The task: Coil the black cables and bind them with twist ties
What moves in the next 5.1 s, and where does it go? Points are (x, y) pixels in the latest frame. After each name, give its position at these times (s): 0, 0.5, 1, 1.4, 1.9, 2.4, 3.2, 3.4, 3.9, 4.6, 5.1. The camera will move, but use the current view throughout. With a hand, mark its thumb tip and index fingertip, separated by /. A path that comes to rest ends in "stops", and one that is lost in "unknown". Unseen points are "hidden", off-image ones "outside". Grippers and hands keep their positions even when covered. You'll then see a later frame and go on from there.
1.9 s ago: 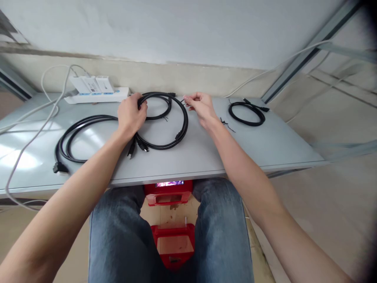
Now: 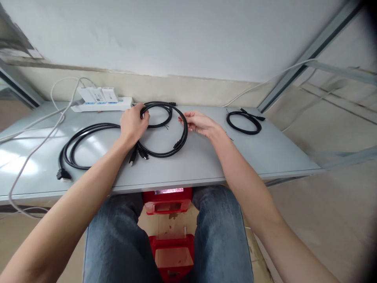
black twist tie: (184, 120) (187, 121) (186, 118) (185, 116) (185, 113) (184, 111) (185, 110) (184, 109) (183, 109) (183, 109) (181, 112)
left hand: (146, 113)/(147, 113) (146, 113)/(147, 113) (145, 110)/(147, 108) (144, 110)/(146, 107) (145, 109)/(146, 108) (145, 114)/(146, 110) (147, 113)/(148, 111) (147, 113)/(148, 111) (147, 114)/(148, 112) (148, 115)/(148, 113) (153, 120)/(151, 111)
right hand: (178, 122)/(179, 120) (180, 118)/(187, 120) (179, 106)/(184, 115) (177, 97)/(183, 114) (174, 110)/(182, 117) (168, 111)/(181, 117) (169, 108)/(184, 116) (172, 107)/(185, 116) (170, 107)/(182, 118) (171, 107)/(184, 114) (168, 113)/(177, 117)

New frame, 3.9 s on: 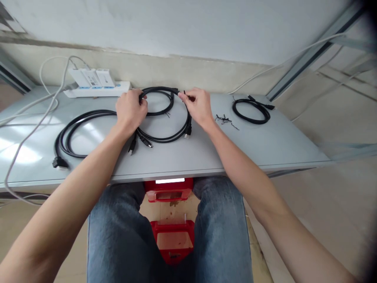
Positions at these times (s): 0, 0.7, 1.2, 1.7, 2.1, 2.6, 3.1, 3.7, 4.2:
coiled black cable: (164, 116) (164, 117) (163, 121) (161, 129) (162, 130) (162, 134) (163, 142) stops
black twist tie: (186, 94) (186, 94) (183, 99) (179, 103) (176, 103) (176, 107) (174, 114) (174, 118) (172, 112)
left hand: (146, 100)/(147, 99) (147, 101)/(148, 100) (153, 107)/(151, 97) (156, 109)/(159, 104) (155, 107)/(160, 107) (158, 113)/(163, 109) (169, 122)/(170, 119) (165, 120)/(170, 120) (171, 120)/(174, 117)
right hand: (171, 91)/(185, 105) (173, 91)/(187, 100) (169, 100)/(180, 103) (166, 106)/(174, 107) (172, 106)/(174, 107) (171, 110)/(177, 110) (175, 119)/(174, 116) (168, 119)/(173, 114) (165, 112)/(170, 110)

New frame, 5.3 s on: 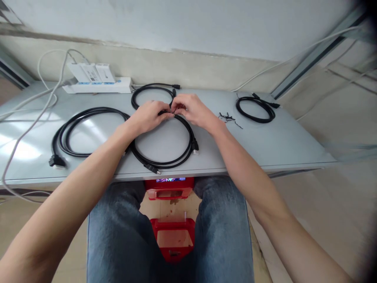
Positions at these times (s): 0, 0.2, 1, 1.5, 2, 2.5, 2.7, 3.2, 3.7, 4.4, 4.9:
right hand: (174, 112)/(174, 114) (174, 112)/(174, 114) (171, 111)/(171, 112) (173, 111)/(174, 113) (171, 111)/(175, 112) (173, 113)/(176, 114) (171, 113)/(174, 113) (172, 116)/(174, 114) (171, 112)/(177, 111) (169, 107)/(179, 107) (168, 106)/(180, 106)

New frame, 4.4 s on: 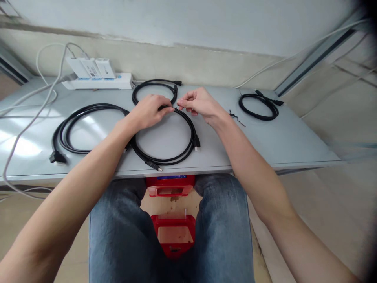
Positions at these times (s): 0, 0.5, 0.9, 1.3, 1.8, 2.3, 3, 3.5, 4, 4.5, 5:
coiled black cable: (164, 137) (164, 137) (165, 137) (165, 137) (165, 138) (165, 139) (165, 137) (168, 140) (166, 142) (167, 134) (166, 129)
black twist tie: (177, 107) (177, 106) (176, 107) (175, 106) (175, 108) (175, 109) (173, 109) (175, 108) (173, 106) (173, 97) (172, 96)
right hand: (170, 104)/(181, 103) (169, 103)/(182, 102) (171, 108)/(181, 105) (168, 108)/(179, 105) (171, 112)/(179, 107) (170, 112)/(178, 108) (169, 110)/(176, 108) (171, 108)/(176, 106) (170, 110)/(176, 106) (168, 98)/(180, 103) (171, 97)/(179, 99)

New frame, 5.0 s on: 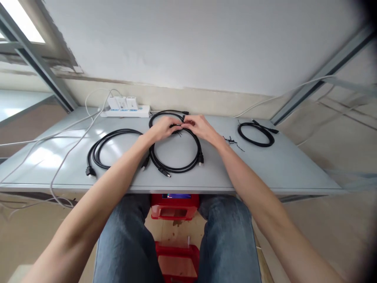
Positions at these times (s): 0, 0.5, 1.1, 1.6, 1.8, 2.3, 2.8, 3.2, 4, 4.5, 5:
left hand: (181, 127)/(182, 129) (178, 131)/(181, 133) (179, 133)/(181, 135) (180, 134)/(182, 135) (184, 136)/(182, 135) (183, 136)/(183, 135) (184, 135)/(179, 139) (187, 135)/(182, 137) (185, 135)/(177, 137) stops
right hand: (181, 126)/(187, 127) (179, 130)/(184, 133) (181, 132)/(184, 132) (182, 130)/(185, 131) (182, 130)/(186, 130) (183, 130)/(187, 130) (174, 128)/(183, 124) (175, 123)/(185, 122) (176, 130)/(186, 130) stops

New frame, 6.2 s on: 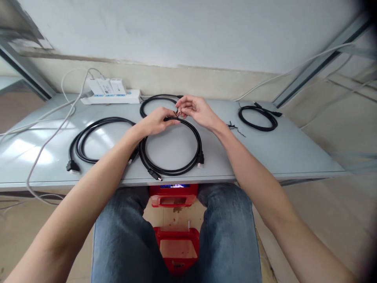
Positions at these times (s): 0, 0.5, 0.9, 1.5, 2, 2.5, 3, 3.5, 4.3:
coiled black cable: (171, 146) (169, 147) (169, 146) (171, 148) (173, 145) (175, 144) (176, 140) (177, 142) (175, 135)
black twist tie: (177, 113) (175, 116) (175, 115) (176, 119) (176, 115) (176, 114) (176, 110) (177, 113) (177, 102)
left hand: (180, 123)/(177, 124) (179, 125)/(172, 127) (179, 124)/(171, 126) (181, 125)/(174, 127) (180, 123)/(174, 122) (184, 119)/(171, 122) (178, 114)/(173, 118) (177, 117)/(172, 121) (180, 108)/(173, 108)
right hand: (174, 112)/(177, 109) (174, 122)/(178, 118) (171, 121)/(176, 118) (172, 123)/(179, 120) (173, 116)/(180, 117) (173, 115)/(180, 117) (171, 109)/(177, 111) (175, 112)/(182, 115) (174, 97)/(181, 106)

